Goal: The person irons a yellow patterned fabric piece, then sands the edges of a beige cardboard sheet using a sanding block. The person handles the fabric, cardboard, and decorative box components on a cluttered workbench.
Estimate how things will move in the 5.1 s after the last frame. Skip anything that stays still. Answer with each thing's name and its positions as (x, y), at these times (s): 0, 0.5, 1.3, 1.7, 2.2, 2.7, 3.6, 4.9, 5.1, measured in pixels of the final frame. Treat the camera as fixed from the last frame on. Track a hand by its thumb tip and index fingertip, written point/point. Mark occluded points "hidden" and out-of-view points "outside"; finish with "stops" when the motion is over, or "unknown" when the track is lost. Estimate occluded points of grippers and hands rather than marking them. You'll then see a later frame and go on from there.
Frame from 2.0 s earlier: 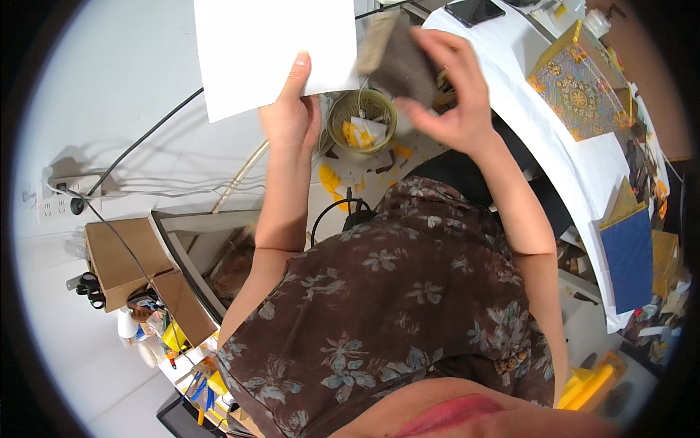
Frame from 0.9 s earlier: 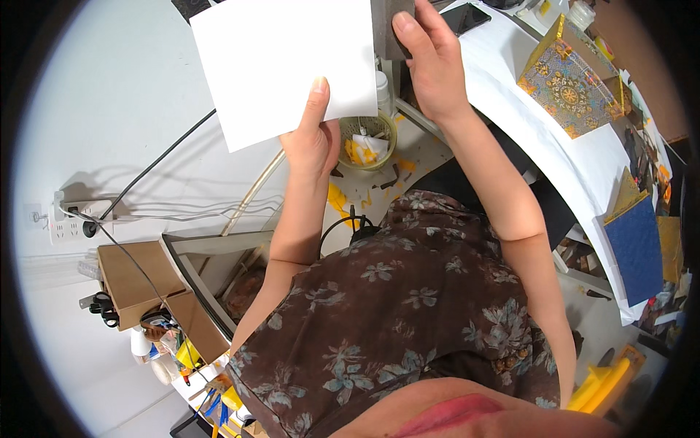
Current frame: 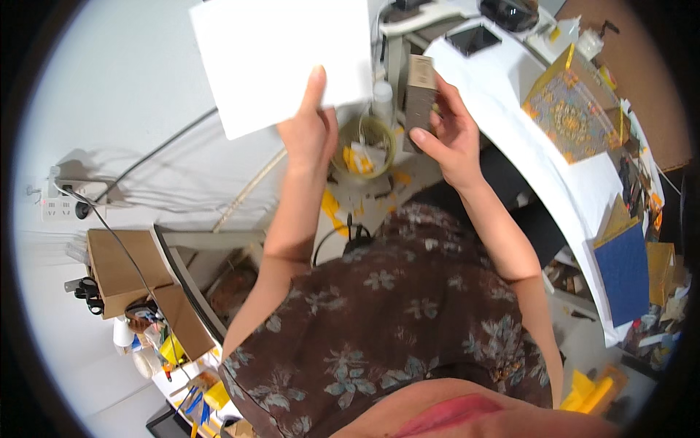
dark gray sanding block: (420, 96) (402, 109) (441, 104) (442, 101) (456, 76) (436, 48) (460, 99) (472, 60) (492, 69)
large beige and white cardboard sheet: (284, 57) (343, 46) (344, 55) (336, 50) (354, 76) (377, 95) (311, 67) (330, 62) (365, 59)
left hand: (316, 71)/(294, 52) (285, 85)/(329, 64) (327, 98)/(325, 58) (356, 89)/(339, 64) (346, 120)/(340, 90) (361, 135)/(357, 99) (309, 112)/(293, 84) (349, 101)/(334, 74) (368, 100)/(351, 70)
right hand: (412, 134)/(426, 76) (421, 121)/(417, 81) (455, 146)/(445, 69) (442, 140)/(456, 75) (478, 103)/(471, 46) (457, 69)/(455, 14) (470, 112)/(466, 74) (468, 79)/(485, 53) (490, 76)/(502, 57)

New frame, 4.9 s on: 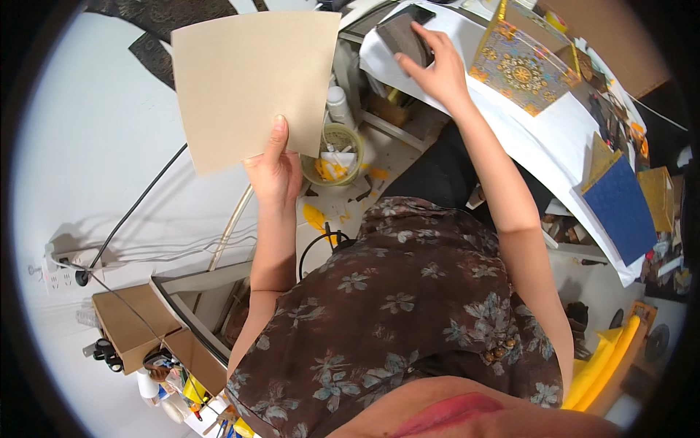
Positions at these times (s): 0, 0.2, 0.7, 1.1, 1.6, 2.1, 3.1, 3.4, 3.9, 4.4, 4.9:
dark gray sanding block: (404, 42) (432, 44) (437, 52) stops
large beige and white cardboard sheet: (256, 88) (289, 74) (293, 83) (300, 83) (282, 89) (308, 78) (371, 78) (402, 97) (583, 158) (565, 110) (562, 119)
left hand: (281, 120)/(264, 97) (300, 113)/(281, 88) (303, 124)/(281, 93) (307, 124)/(287, 93) (296, 107)/(280, 84) (279, 93)/(292, 80) (329, 111)/(323, 106) (363, 124)/(356, 122) (435, 94)/(429, 98) (464, 19)/(441, 9) outside
right hand: (404, 61)/(416, 31) (432, 52)/(439, 30) (404, 50)/(401, 38) (408, 50)/(409, 43) (383, 69)/(377, 58) (372, 85)/(370, 84) (405, 117)/(404, 107) (445, 142)/(447, 132) (574, 177)/(578, 179) (553, 145)/(547, 146) (548, 148)/(547, 145)

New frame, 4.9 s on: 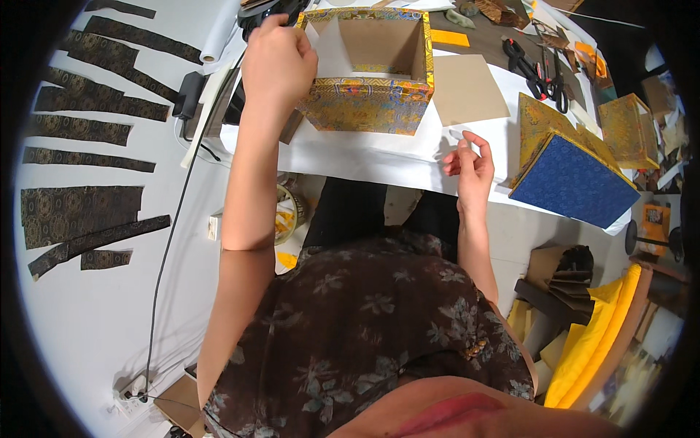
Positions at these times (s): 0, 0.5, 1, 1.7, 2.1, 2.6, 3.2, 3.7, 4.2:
dark gray sanding block: (290, 126) (290, 126) (290, 126) (216, 148) (230, 177) (215, 211) (203, 195) (184, 200) (199, 216)
small beige and white cardboard sheet: (330, 48) (214, 118) (199, 179) (149, 178) (173, 215) (163, 215) (155, 236) (150, 248) (145, 249)
left hand: (312, 40)/(298, 38) (165, 142)/(159, 141) (260, 207)/(235, 173) (176, 191)/(165, 175) (142, 257)/(169, 199) (176, 206)/(156, 197) (170, 229)/(148, 221) (167, 246)/(149, 239) (162, 245)/(144, 238)
right hand: (464, 142)/(464, 136) (300, 85)/(318, 31) (232, 168)/(232, 167) (227, 181)/(201, 121) (236, 183)/(208, 194) (228, 227)/(196, 200) (209, 211)/(180, 180) (190, 208)/(168, 177) (204, 235)/(189, 196)

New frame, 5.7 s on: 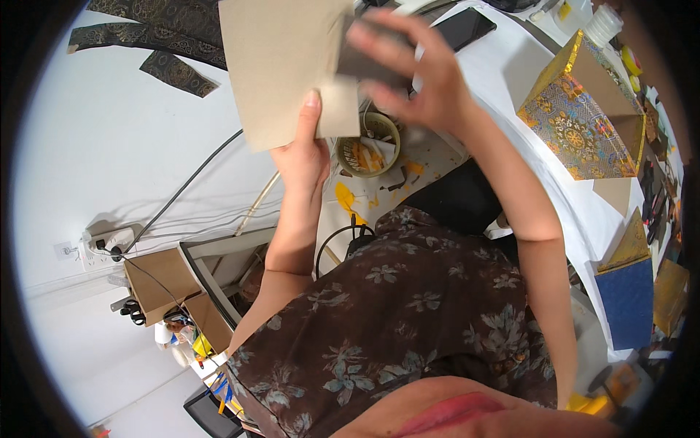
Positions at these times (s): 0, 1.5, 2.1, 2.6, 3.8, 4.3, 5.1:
dark gray sanding block: (372, 53) (357, 95) (370, 88) (369, 81) (365, 122) (397, 81) (392, 32)
small beige and white cardboard sheet: (290, 68) (257, 88) (268, 76) (271, 84) (259, 75) (298, 79) (324, 101)
left hand: (311, 101)/(285, 78) (298, 109)/(300, 65) (310, 71)/(286, 56) (309, 88)/(282, 66) (301, 66)/(277, 52) (318, 94)/(303, 68) (329, 126)/(326, 99)
right hand: (372, 84)/(353, 42) (360, 119)/(348, 61) (375, 109)/(367, 62) (377, 112)/(359, 55) (364, 147)/(372, 95) (408, 107)/(387, 70) (395, 52)/outside

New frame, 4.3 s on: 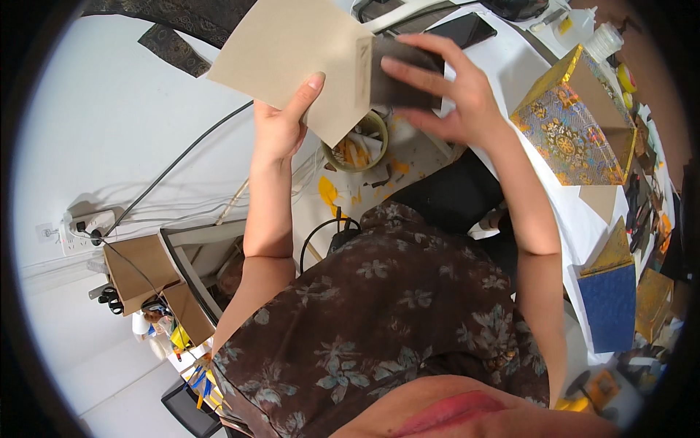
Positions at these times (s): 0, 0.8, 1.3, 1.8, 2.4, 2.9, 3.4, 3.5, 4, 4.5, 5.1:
dark gray sanding block: (399, 73) (399, 25) (394, 32) (380, 59) (409, 72) (412, 43) (375, 26) (376, 20) (438, 48) (400, 79) (469, 42)
small beige and white cardboard sheet: (297, 64) (322, 88) (332, 89) (296, 71) (279, 72) (305, 75) (348, 115) (350, 114) (307, 55) (328, 36) (330, 50)
left hand: (317, 80)/(303, 53) (325, 114)/(324, 86) (330, 115)/(329, 88) (282, 81)/(278, 59) (263, 74)/(259, 53) (303, 83)/(300, 60) (337, 119)/(346, 91) (338, 118)/(347, 89) (292, 84)/(332, 38) (327, 107)/(323, 61) (353, 74)/(341, 54)
right hand: (407, 100)/(391, 61) (399, 46)/outside (385, 49)/(390, 1) (377, 86)/(383, 38) (409, 97)/(415, 52) (417, 74)/(410, 15) (392, 39)/outside (392, 40)/outside (481, 38)/outside (406, 124)/(411, 50) (458, 66)/(484, 28)

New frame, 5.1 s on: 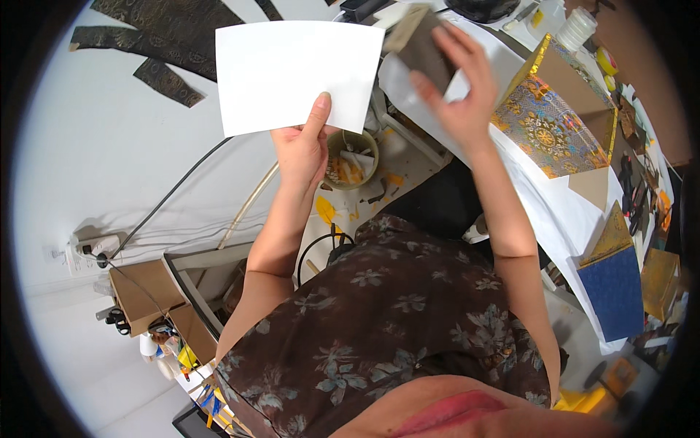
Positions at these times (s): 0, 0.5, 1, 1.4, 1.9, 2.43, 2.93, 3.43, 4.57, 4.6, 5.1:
dark gray sanding block: (422, 49) (516, 178) (587, 301) (583, 258) (577, 249) (474, 145) (401, 110) (365, 115) (326, 98) (331, 115) (346, 67)
small beige and white cardboard sheet: (297, 77) (407, 49) (583, 200) stops
small beige and white cardboard sheet: hidden hidden (521, 56) (521, 56) (532, 43) (405, 67) (347, 87) (280, 104) (255, 99) (252, 98) (260, 101)
left hand: (321, 97)/(309, 79) (406, 85)/(397, 65) (576, 207)/(572, 187) (528, 51)/(523, 11) (546, 14)/(538, 0) (389, 36)/(384, 29) (310, 89)/(326, 77) (298, 110)/(275, 90) (280, 105)/(263, 88) (278, 103)/(261, 87) (280, 120)/(255, 101)
right hand: (417, 74)/(433, 33) (494, 201)/(535, 168) (576, 315)/(598, 310) (571, 273)/(595, 261) (563, 260)/(592, 246) (473, 186)/(488, 115) (426, 111)/(409, 86) (357, 142)/(358, 95) (329, 134)/(337, 88) (330, 143)/(337, 98) (345, 103)/(337, 68)

